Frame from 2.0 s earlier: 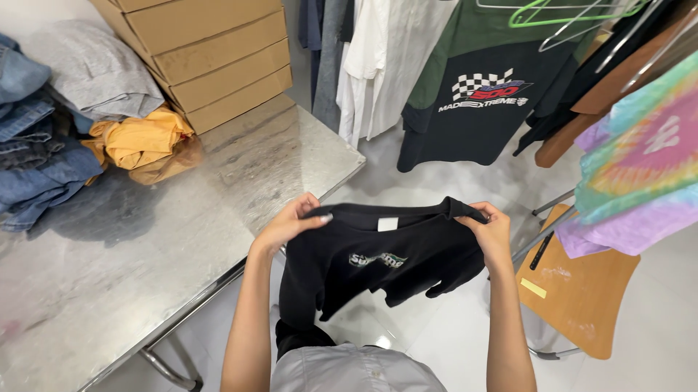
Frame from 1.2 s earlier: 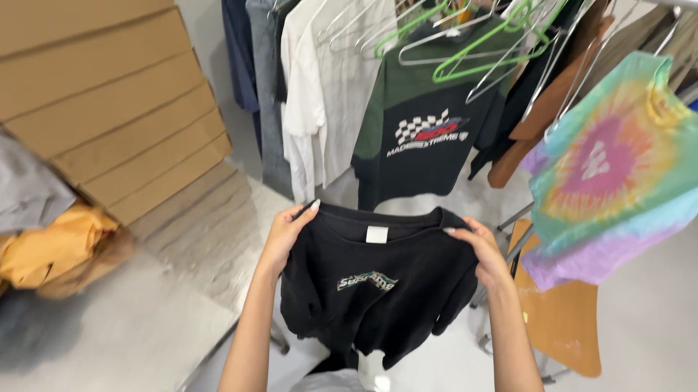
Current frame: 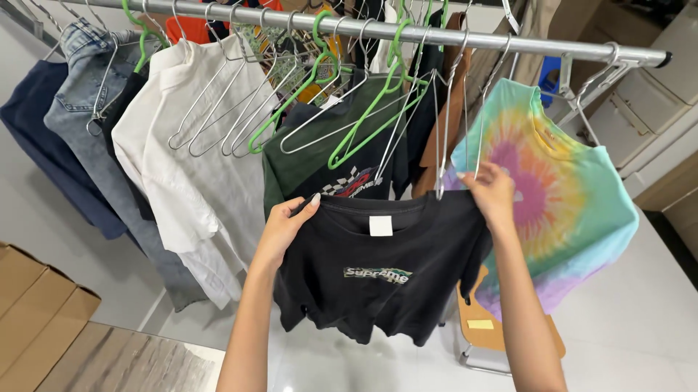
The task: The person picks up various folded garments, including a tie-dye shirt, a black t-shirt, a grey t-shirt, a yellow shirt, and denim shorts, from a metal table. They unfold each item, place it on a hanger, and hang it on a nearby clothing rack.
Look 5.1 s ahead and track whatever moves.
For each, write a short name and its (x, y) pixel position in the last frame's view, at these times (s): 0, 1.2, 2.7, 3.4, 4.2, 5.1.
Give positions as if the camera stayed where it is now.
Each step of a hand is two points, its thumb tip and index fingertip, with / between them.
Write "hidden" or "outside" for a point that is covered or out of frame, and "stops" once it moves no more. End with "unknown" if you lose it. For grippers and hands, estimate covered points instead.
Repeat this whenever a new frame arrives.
black logo t-shirt: (376, 270) outside outside outside outside outside
white wire hanger: (483, 114) (385, 292) outside outside outside outside
left hand: (319, 196)/(307, 220) outside outside outside outside outside
right hand: (460, 177)/(478, 161) (442, 329)/(436, 331) outside outside outside outside

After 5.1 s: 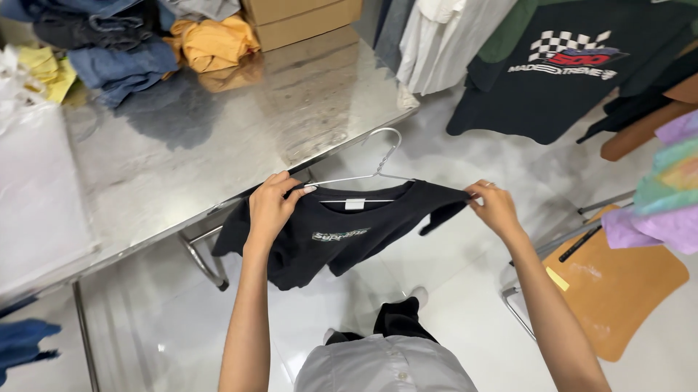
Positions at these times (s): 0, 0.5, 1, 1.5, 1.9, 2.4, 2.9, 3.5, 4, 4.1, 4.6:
black logo t-shirt: (344, 231) (459, 199) (601, 204) outside outside (611, 191) stops
white wire hanger: (373, 185) (503, 154) (686, 113) outside outside outside outside hidden hidden hidden hidden
left hand: (308, 188)/(301, 192) (439, 144)/(430, 146) (608, 110)/(606, 108) outside outside outside (610, 59)/(606, 75) (399, 108)/(412, 114) (234, 120)/(251, 128) (219, 118)/(235, 125) (158, 52)/(172, 57)
right hand: (468, 205)/(462, 195) (542, 195)/(540, 198) (673, 169)/(669, 173) outside outside outside outside (499, 100)/(492, 99) (321, 108)/(316, 106) (300, 107)/(296, 108) (239, 28)/(234, 31)

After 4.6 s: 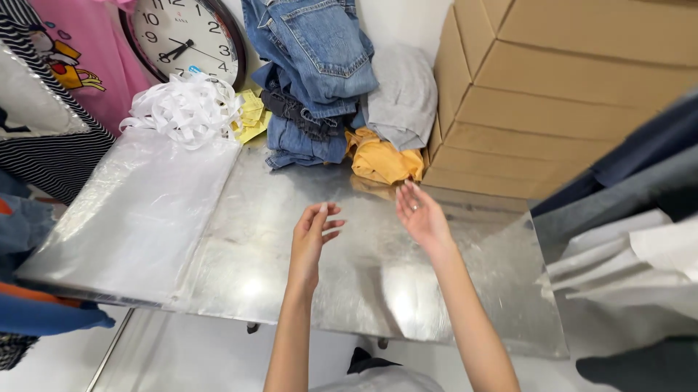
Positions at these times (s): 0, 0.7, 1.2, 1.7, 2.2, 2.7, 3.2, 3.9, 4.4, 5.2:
grey sweatshirt with red logo: (400, 96) (404, 89) (408, 83) (426, 159) (425, 266) outside outside outside outside outside
left hand: (325, 205)/(335, 206) (296, 143)/(307, 149) (310, 153)/(317, 157) (388, 177)/(383, 168) (397, 246)/(402, 253) (443, 331)/(463, 344) outside outside outside outside
right hand: (413, 187)/(407, 183) (406, 101)/(387, 121) (420, 110)/(412, 112) (466, 212)/(450, 216) (525, 268)/(502, 253) outside/(493, 382) outside outside outside outside

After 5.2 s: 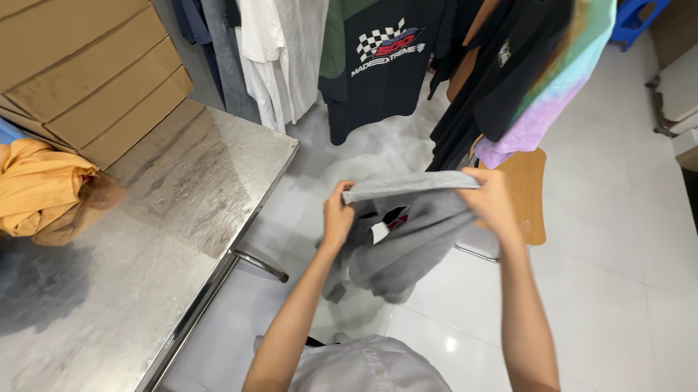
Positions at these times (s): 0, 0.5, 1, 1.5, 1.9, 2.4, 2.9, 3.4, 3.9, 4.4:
grey sweatshirt with red logo: (401, 234) (402, 264) (389, 195) (395, 93) (390, 51) (371, 43) (368, 44) (383, 98) (424, 149) (442, 176)
white wire hanger: hidden hidden hidden outside outside outside outside (493, 3) (436, 58) (446, 121)
left hand: (352, 202)/(356, 184) (429, 204)/(433, 197) (333, 169)/(333, 161) (356, 54)/(352, 45) (339, 5)/(332, 2) outside outside (343, 23)/(342, 30) (431, 77)/(429, 75) (451, 118)/(450, 120)
right hand: (454, 185)/(459, 190) (436, 212)/(434, 210) (433, 145)/(435, 142) (482, 55)/(480, 59) outside outside outside (455, 44)/(457, 44) (469, 95)/(463, 101) (462, 94)/(462, 106)

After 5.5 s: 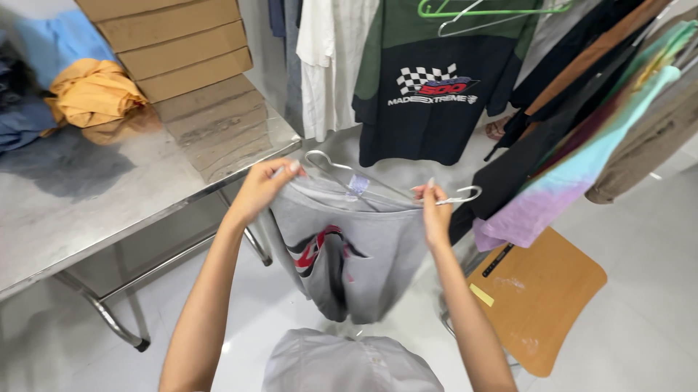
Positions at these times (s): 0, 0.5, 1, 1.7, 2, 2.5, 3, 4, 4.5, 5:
grey sweatshirt with red logo: (347, 248) (335, 248) (301, 240) (245, 237) (228, 248) (198, 261) (198, 261) (432, 230) (482, 127) (510, 108)
white wire hanger: (393, 196) (370, 188) (324, 179) (229, 181) (214, 189) (179, 196) (210, 207) (469, 129) (566, 53) (599, 40)
left hand: (301, 166)/(306, 173) (277, 239)/(273, 224) (235, 213)/(244, 200) (191, 209)/(186, 181) (156, 216)/(147, 213) (103, 224)/(93, 225) (148, 215)/(143, 211) (482, 144)/(468, 141) (513, 64)/(515, 66) (519, 52)/(522, 62)
right hand: (429, 181)/(416, 187) (384, 160)/(383, 140) (320, 153)/(313, 125) (220, 172)/(206, 161) (204, 170)/(196, 160) (272, 194)/(264, 176) (263, 219)/(271, 220) (468, 169)/(477, 169) (534, 89)/(543, 93) (567, 76)/(577, 80)

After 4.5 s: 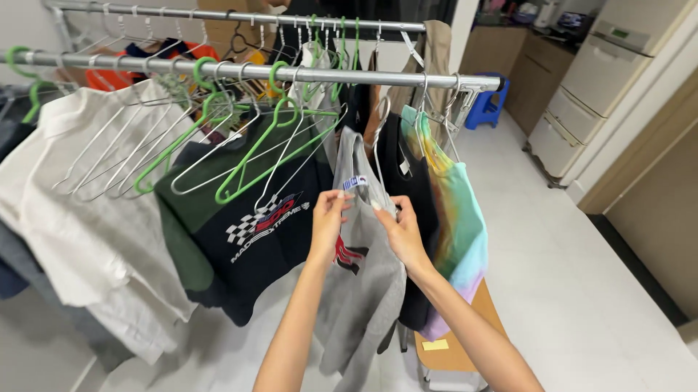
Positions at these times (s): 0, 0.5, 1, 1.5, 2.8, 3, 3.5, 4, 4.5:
grey sweatshirt with red logo: (360, 261) (365, 225) (377, 234) (377, 234) hidden hidden hidden hidden hidden
white wire hanger: (376, 169) (386, 145) (389, 142) (389, 142) hidden hidden hidden hidden hidden
left hand: (343, 195)/(344, 192) (337, 180)/(345, 185) (335, 179)/(344, 184) (200, 315)/(218, 315) unknown
right hand: (377, 208)/(383, 204) (385, 179)/(394, 176) (410, 177)/(410, 170) (368, 239)/(368, 231) outside outside outside outside unknown

